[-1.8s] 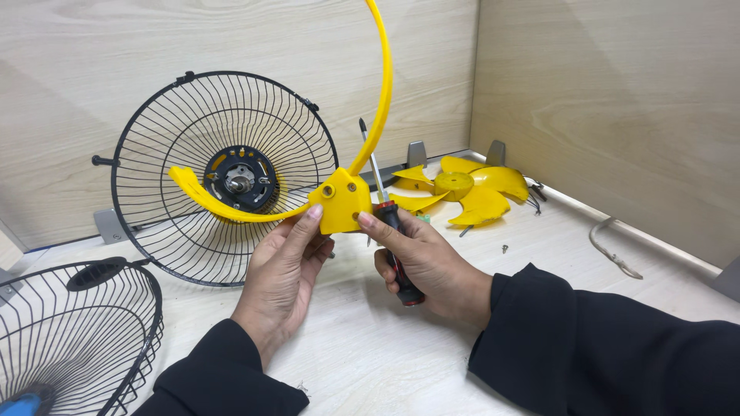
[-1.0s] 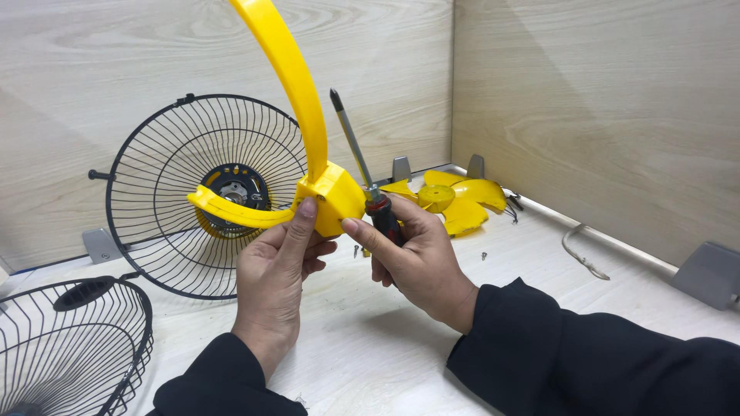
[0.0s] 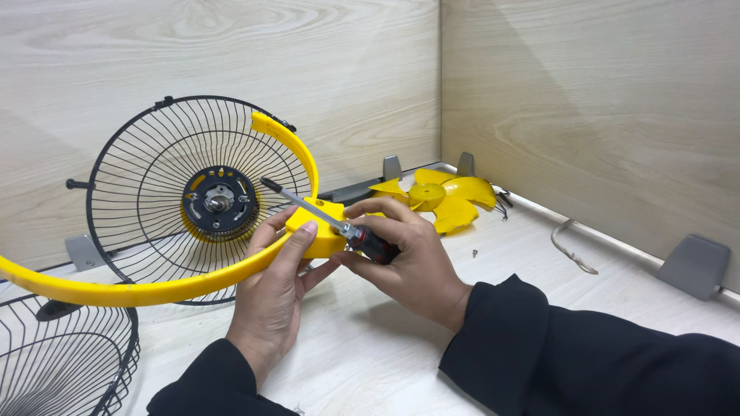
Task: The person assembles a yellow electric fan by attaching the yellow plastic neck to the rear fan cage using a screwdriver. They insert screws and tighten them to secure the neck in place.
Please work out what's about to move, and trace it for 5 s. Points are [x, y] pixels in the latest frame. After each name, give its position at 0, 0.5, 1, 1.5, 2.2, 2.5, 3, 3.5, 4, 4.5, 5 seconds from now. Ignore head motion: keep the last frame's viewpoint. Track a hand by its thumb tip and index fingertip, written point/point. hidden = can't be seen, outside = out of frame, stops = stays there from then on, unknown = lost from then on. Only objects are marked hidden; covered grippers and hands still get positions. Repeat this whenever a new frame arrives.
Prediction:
yellow curved fan neck bracket: [314, 226] [304, 240] [302, 238] [307, 238] [308, 239] [305, 240] [290, 233] [289, 230] [283, 227] [276, 228] [273, 225]
red and black screwdriver: [363, 240] [353, 213] [348, 206] [344, 210] [346, 211] [346, 209] [349, 213] [357, 216] [356, 219] [350, 230] [351, 229]
left hand: [305, 227]/[305, 211] [301, 245]/[291, 220] [299, 242]/[293, 230] [304, 242]/[298, 228] [306, 247]/[302, 227] [303, 249]/[296, 229] [290, 245]/[275, 219] [287, 245]/[270, 221] [285, 243]/[262, 219] [278, 241]/[257, 218] [275, 240]/[252, 217]
right hand: [339, 261]/[342, 225] [360, 234]/[362, 216] [355, 227]/[353, 202] [352, 232]/[352, 207] [357, 232]/[354, 207] [356, 231]/[353, 205] [362, 215]/[347, 206] [376, 205]/[362, 224] [378, 206]/[364, 234] [369, 218]/[363, 235] [373, 220]/[363, 237]

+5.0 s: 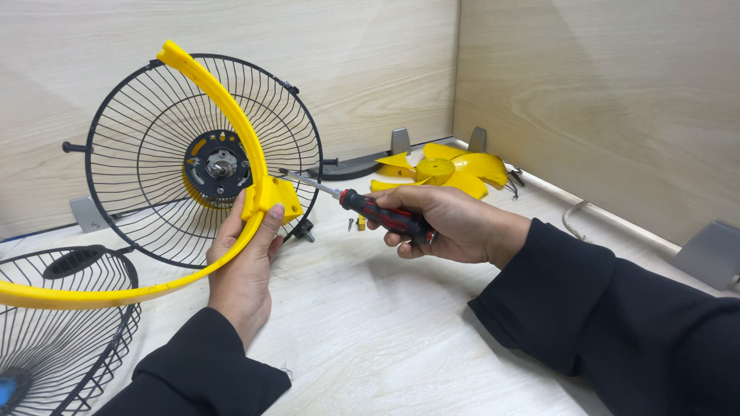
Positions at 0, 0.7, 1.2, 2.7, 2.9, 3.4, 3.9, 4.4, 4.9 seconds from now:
red and black screwdriver: [357, 202] [363, 196] [362, 197] [366, 202] [364, 206] [355, 210] [370, 222] [362, 221] [364, 218]
right hand: [380, 193]/[369, 211] [386, 192]/[378, 210] [378, 185]/[369, 201] [379, 204]/[370, 204] [375, 212]/[369, 206] [371, 202]/[371, 181] [383, 205]/[388, 227] [385, 183]/[377, 225] [369, 234]/[373, 208]

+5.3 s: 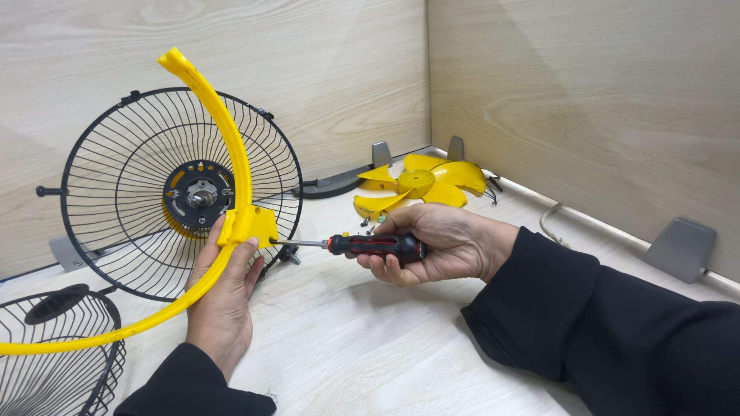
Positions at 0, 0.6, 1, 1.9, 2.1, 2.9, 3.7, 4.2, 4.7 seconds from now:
yellow curved fan neck bracket: [251, 225] [245, 217] [249, 220] [243, 223] [241, 222] stops
red and black screwdriver: [346, 245] [340, 228] [337, 240] [331, 235] [328, 233] [326, 217] [341, 217] [327, 219] [323, 223]
left hand: [253, 241]/[230, 218] [243, 235]/[222, 210] [248, 236]/[227, 209] [241, 237]/[219, 212] [237, 235]/[217, 215] [231, 228]/[225, 208] [226, 229]/[224, 215] [231, 232]/[227, 217] [232, 232]/[231, 217]
right hand: [381, 227]/[366, 252] [362, 190]/[358, 212] [344, 234]/[338, 247] [342, 249]/[334, 230] [333, 251]/[333, 217] [348, 234]/[333, 210] [359, 231]/[349, 212] [343, 234]/[327, 209] [346, 243]/[326, 218]

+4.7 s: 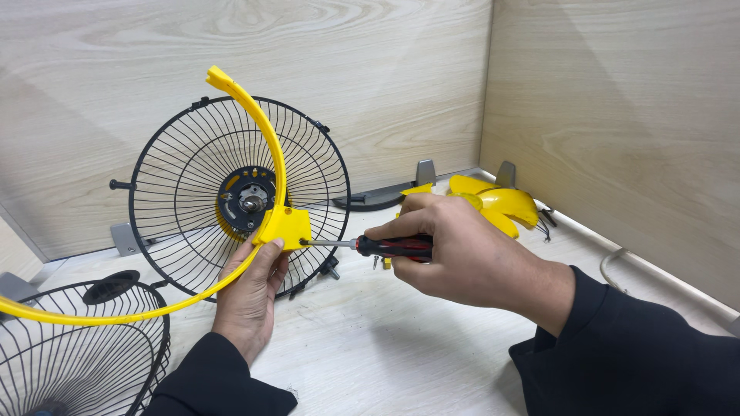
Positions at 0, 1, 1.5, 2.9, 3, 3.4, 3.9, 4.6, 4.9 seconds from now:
yellow curved fan neck bracket: [287, 228] [285, 227] [278, 225] [277, 226] [276, 226] [274, 222] [285, 217] [323, 218] [360, 241]
red and black screwdriver: [371, 245] [370, 230] [348, 236] [363, 233] [360, 232] [371, 233] [438, 218] [388, 276] [394, 283]
left hand: [278, 243]/[277, 227] [276, 244]/[274, 226] [272, 240]/[272, 226] [269, 243]/[266, 226] [269, 242]/[267, 226] [265, 237]/[266, 225] [274, 234]/[274, 221] [305, 236]/[310, 227] [335, 255]/[348, 243]
right hand: [394, 268]/[374, 239] [408, 174]/[402, 193] [352, 261]/[330, 210] [393, 203]/[394, 231] [384, 213]/[380, 229] [397, 255]/[387, 212] [453, 249]/[456, 246] [374, 294]/[398, 233] [375, 247]/[364, 226]

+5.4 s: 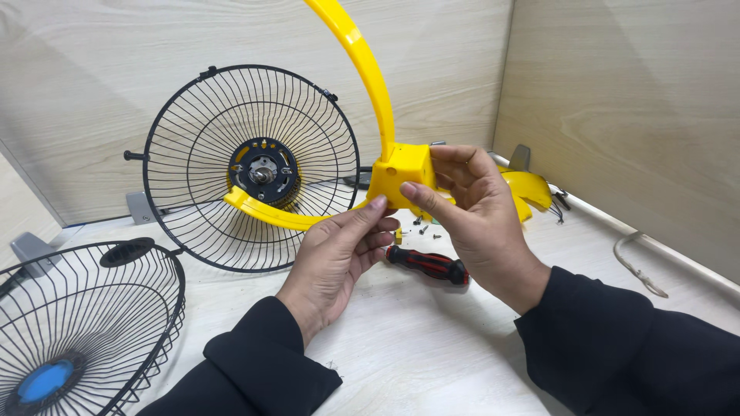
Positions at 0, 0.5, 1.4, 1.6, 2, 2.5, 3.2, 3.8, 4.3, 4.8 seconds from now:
yellow curved fan neck bracket: [400, 177] [394, 177] [348, 262] [324, 260] [327, 241] [334, 208] [344, 209] stops
yellow fan blade: [515, 191] [515, 191] [515, 191] [515, 191] [479, 197] [471, 194] [468, 174] [469, 164] [466, 158] [473, 153]
left hand: [374, 202]/[392, 209] [367, 203]/[399, 220] [334, 250]/[359, 260] [310, 253]/[328, 246] [334, 241]/[333, 228] [347, 223]/[340, 203] [357, 223]/[351, 209] [355, 224]/[352, 210] [355, 223]/[355, 213] [347, 214]/[353, 213]
right hand: [413, 192]/[427, 154] [404, 211]/[425, 160] [383, 329]/[394, 257] [434, 216]/[442, 194] [458, 229]/[456, 219] [453, 224]/[456, 200] [480, 198]/[475, 179] [506, 174]/[487, 160] [502, 169]/[481, 159] [483, 191]/[485, 164]

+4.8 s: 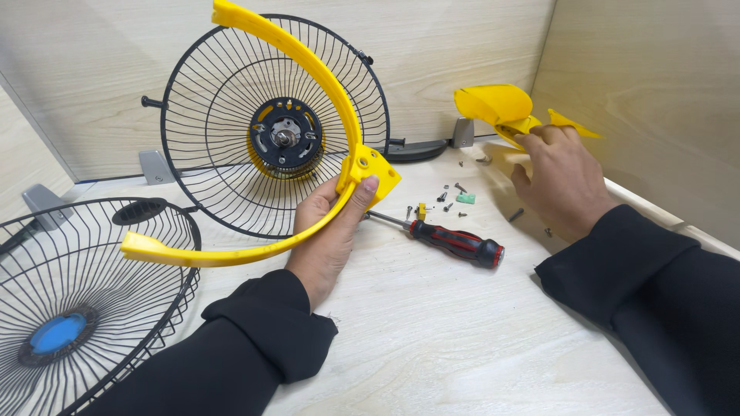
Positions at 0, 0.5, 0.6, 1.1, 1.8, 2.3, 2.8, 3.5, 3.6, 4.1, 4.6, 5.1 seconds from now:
yellow fan blade: [518, 121] [509, 139] [506, 144] [512, 153] [510, 155] [509, 151] [508, 153] [510, 162] [508, 162] [522, 163] [529, 157] [514, 148]
left hand: [375, 181]/[379, 182] [369, 184]/[369, 174] [366, 186]/[366, 171] [361, 184]/[363, 172] [356, 184]/[357, 172] [351, 185]/[357, 178] [353, 186]/[359, 178] [356, 188]/[362, 176] [356, 188]/[361, 176] [356, 192]/[366, 183] [356, 191]/[365, 180] [352, 186]/[361, 181]
right hand: [518, 169]/[523, 139] [506, 176]/[504, 166] [496, 174]/[495, 167] [469, 165]/[468, 176] [451, 165]/[448, 164] [467, 153]/[462, 158] [456, 156]/[450, 158] [452, 167]/[440, 179] [451, 167]/[436, 177] [464, 156]/[439, 174] [473, 138]/[445, 172] [462, 150]/[469, 186]

